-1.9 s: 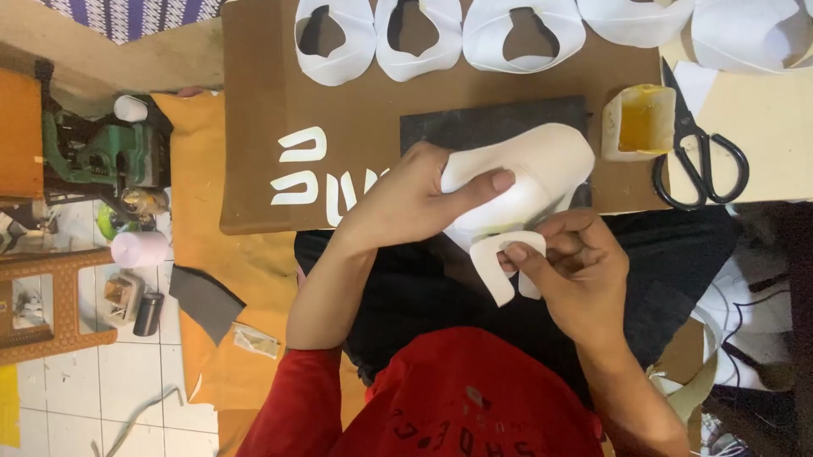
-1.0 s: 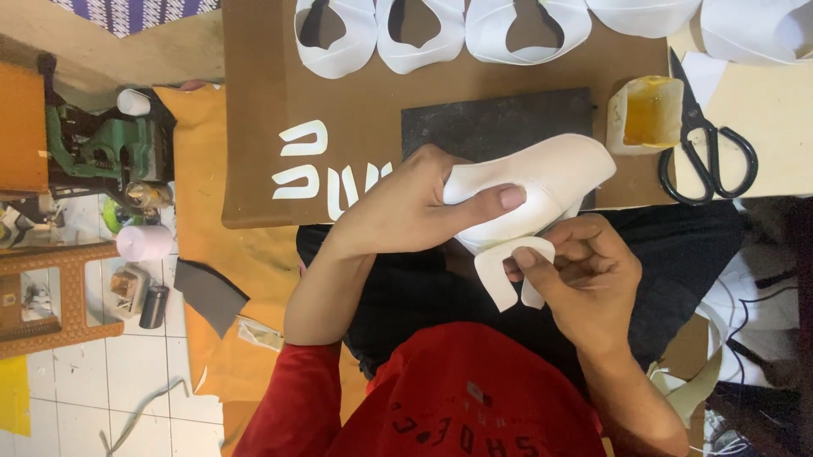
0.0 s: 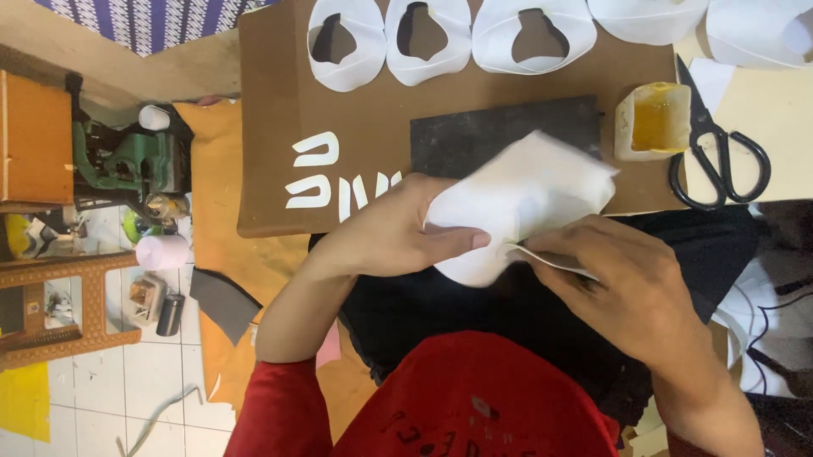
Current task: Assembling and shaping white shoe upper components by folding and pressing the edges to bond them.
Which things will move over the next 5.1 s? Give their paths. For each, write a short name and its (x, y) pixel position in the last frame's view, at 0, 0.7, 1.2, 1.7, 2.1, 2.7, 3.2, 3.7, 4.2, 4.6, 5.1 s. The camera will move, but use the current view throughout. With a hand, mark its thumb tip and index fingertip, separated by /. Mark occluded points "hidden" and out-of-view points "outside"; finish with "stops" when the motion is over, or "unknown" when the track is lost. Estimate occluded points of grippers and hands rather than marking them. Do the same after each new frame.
white shoe upper: (518, 203) (512, 198) (510, 199) (509, 201) (501, 208) (495, 204) (488, 221) (486, 224) (482, 230) (490, 235) (495, 235)
white U-shaped eyelet strip: (549, 259) (568, 238) (571, 240) (543, 252) (536, 252) (521, 247) (512, 248) (510, 251) (507, 248) (508, 249) (520, 242)
left hand: (485, 238)/(469, 239) (498, 248)/(453, 254) (505, 240)/(463, 255) (496, 239)/(494, 199) (488, 261)/(477, 218) (483, 268)/(480, 222) (476, 268)/(475, 249) (471, 271)/(479, 229) (492, 271)/(486, 207) (498, 279)/(495, 207) (491, 263)/(499, 231)
right hand: (526, 260)/(532, 252) (540, 244)/(576, 228) (523, 239)/(561, 236) (508, 247)/(547, 242) (513, 256)/(531, 243) (513, 259)/(527, 242) (527, 255)/(547, 250) (517, 250)/(536, 236) (502, 280)/(538, 199) (515, 246)/(552, 206) (550, 200)/(589, 158)

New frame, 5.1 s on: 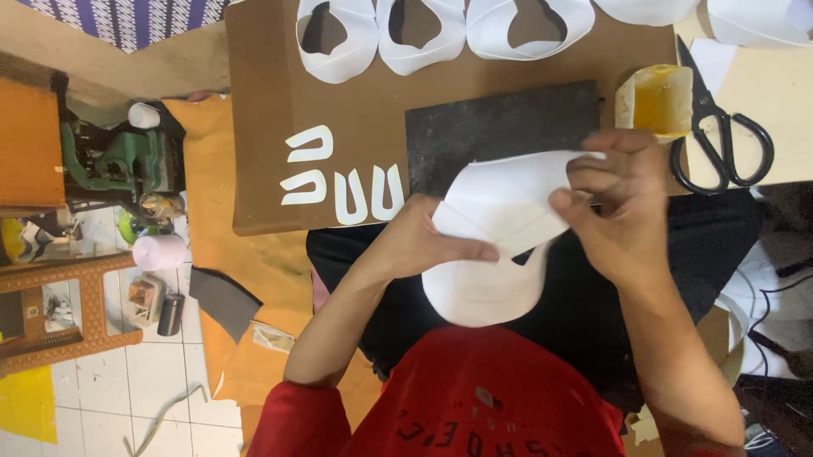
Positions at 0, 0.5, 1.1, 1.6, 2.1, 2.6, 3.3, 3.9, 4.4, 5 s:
white shoe upper: (498, 228) (497, 215) (485, 228) (483, 172) (482, 177) (484, 174) (488, 195) (486, 204) (479, 188) (477, 171)
white U-shaped eyelet strip: (523, 235) (526, 215) (514, 221) (521, 212) (515, 214) (509, 224) (515, 229) (517, 243) (516, 233) (518, 223)
left hand: (494, 257)/(502, 224) (497, 240)/(506, 216) (494, 250)/(505, 207) (492, 217)/(483, 184) (471, 207)/(478, 195) (486, 225)/(470, 250) (489, 183)/(489, 203) (501, 211)/(483, 222) (491, 198)/(467, 215) (497, 207)/(472, 223)
right hand: (553, 191)/(594, 147) (504, 222)/(536, 142) (509, 250)/(520, 183) (521, 224)/(518, 194) (518, 234)/(518, 207) (503, 256)/(506, 214) (513, 204)/(519, 193) (510, 210)/(516, 198) stops

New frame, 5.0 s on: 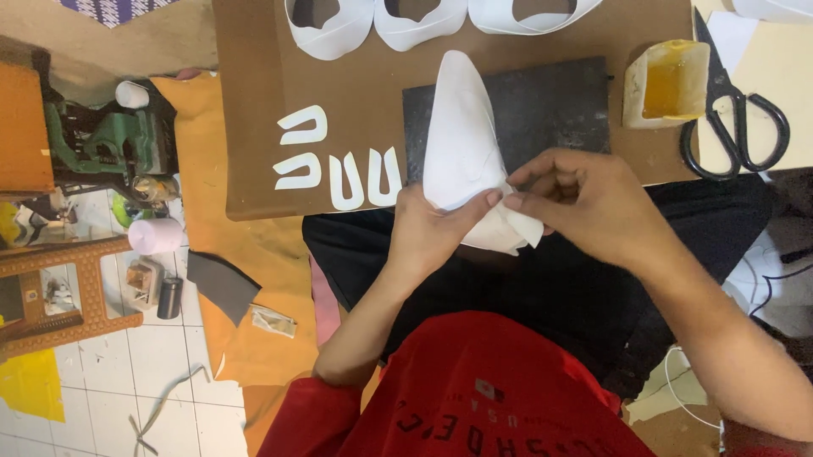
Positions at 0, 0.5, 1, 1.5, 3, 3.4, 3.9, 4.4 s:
white shoe upper: (473, 159) (477, 175) (470, 157) (455, 148) (480, 198) (470, 148) (485, 144) (489, 160)
white U-shaped eyelet strip: (516, 213) (511, 203) (502, 183) (499, 187) (504, 197) (479, 127) (493, 168) (489, 192)
left hand: (494, 197)/(468, 213) (491, 183)/(476, 166) (487, 175)/(473, 153) (483, 153)/(449, 138) (435, 212)/(446, 196) (430, 190)/(430, 148) (490, 194)/(453, 131) (475, 191)/(459, 154)
right hand: (509, 204)/(509, 189) (511, 204)/(527, 198) (511, 216)/(522, 200) (512, 225)/(509, 219) (510, 233)/(518, 232) (599, 125)/(693, 35) (497, 189)/(519, 148) (499, 205)/(509, 169)

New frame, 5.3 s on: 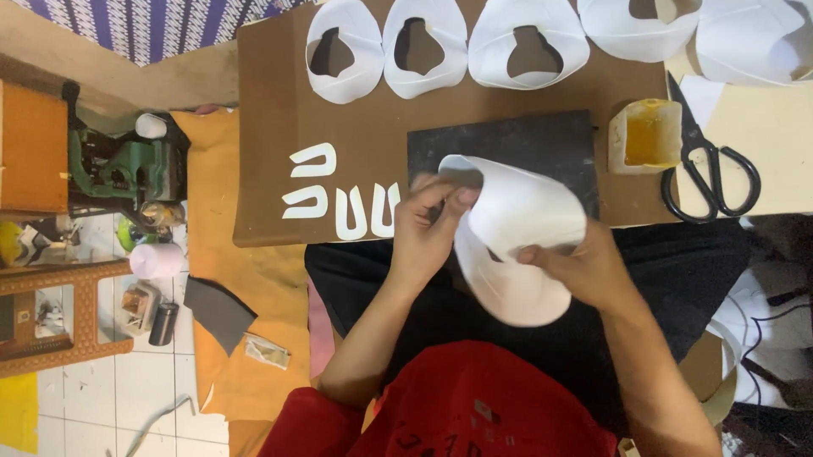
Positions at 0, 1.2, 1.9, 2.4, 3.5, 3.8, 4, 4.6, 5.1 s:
white shoe upper: (514, 239) outside outside outside (796, 27) stops
white U-shaped eyelet strip: (493, 244) (738, 185) hidden hidden hidden hidden hidden hidden hidden
white shoe upper: (638, 25) (638, 25) (638, 25) (638, 25) outside (610, 61) (594, 117) (475, 173) (482, 176)
white U-shaped eyelet strip: (384, 211) (384, 211) (384, 211) (384, 211) (384, 211) (384, 211) (384, 211) (363, 206) (525, 249)
left hand: (472, 189)/(474, 203) (639, 152)/(627, 140) (732, 32)/(689, 22) (670, 80)/(695, 68) (426, 211)/(437, 203) (367, 229)/(368, 225) (369, 223)/(357, 222) (362, 229)/(365, 227) (450, 174)/(454, 186)
right hand: (513, 252)/(527, 222) outside outside (717, 63)/(786, 48) (654, 5)/outside unknown

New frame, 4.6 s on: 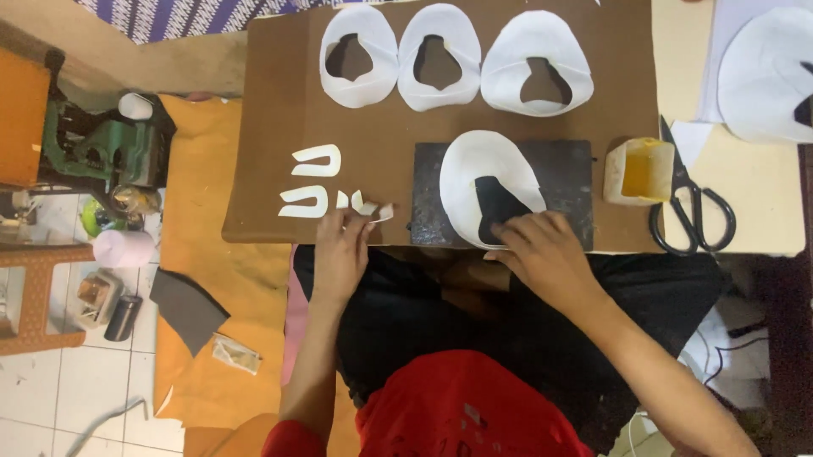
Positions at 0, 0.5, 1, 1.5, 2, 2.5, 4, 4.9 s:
white shoe upper: (490, 188) (504, 191) (500, 195) (515, 209) (562, 229) (568, 238) (560, 232) (550, 227)
white U-shaped eyelet strip: (371, 209) (537, 265) (560, 280) (543, 283) (534, 291) (537, 302) (593, 289) (609, 302)
left hand: (370, 232)/(373, 230) (475, 186)/(473, 198) (485, 168)/(455, 153) (522, 174)/(525, 165) (551, 229)/(509, 252) (558, 241)/(502, 263) (527, 283)/(510, 266) (531, 281)/(528, 257)
right hand: (493, 249)/(499, 234) (517, 261)/(523, 238) (570, 266)/(571, 262) (553, 272)/(556, 268) (543, 281)/(547, 276) (543, 286)/(548, 287) (565, 285)/(595, 276) (557, 291)/(580, 284)

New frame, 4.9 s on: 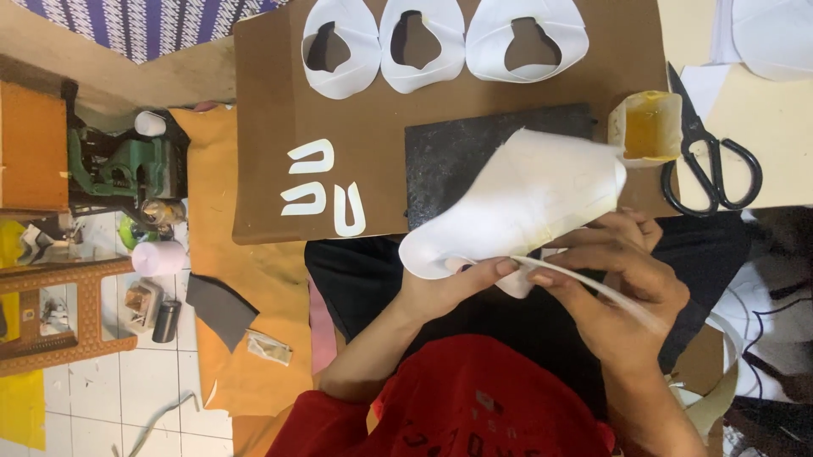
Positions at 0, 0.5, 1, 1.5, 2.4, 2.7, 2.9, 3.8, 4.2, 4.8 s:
white shoe upper: (521, 206) (515, 220) (514, 224) (505, 228) (498, 228) (498, 239) (497, 240) (494, 241) (510, 238) (504, 249)
white U-shaped eyelet strip: (587, 282) (592, 274) (583, 281) (560, 262) (533, 257) (529, 264) (529, 265) (519, 271) (524, 259) (522, 253)
left hand: (506, 265)/(502, 240) (510, 262)/(510, 231) (465, 302)/(487, 228) (497, 258)/(480, 255) (488, 267)/(485, 251) (486, 276)/(476, 272) (486, 280)/(476, 274) (473, 278)/(476, 253) (498, 277)/(491, 230) (500, 249)/(482, 250)
right hand: (530, 274)/(554, 265) (529, 261)/(559, 260) (524, 260)/(558, 263) (511, 268)/(527, 254) (535, 264)/(550, 254) (536, 270)/(572, 275) (537, 270)/(576, 276) (544, 245)/(542, 245) (517, 245)/(540, 207) (505, 249)/(523, 202)

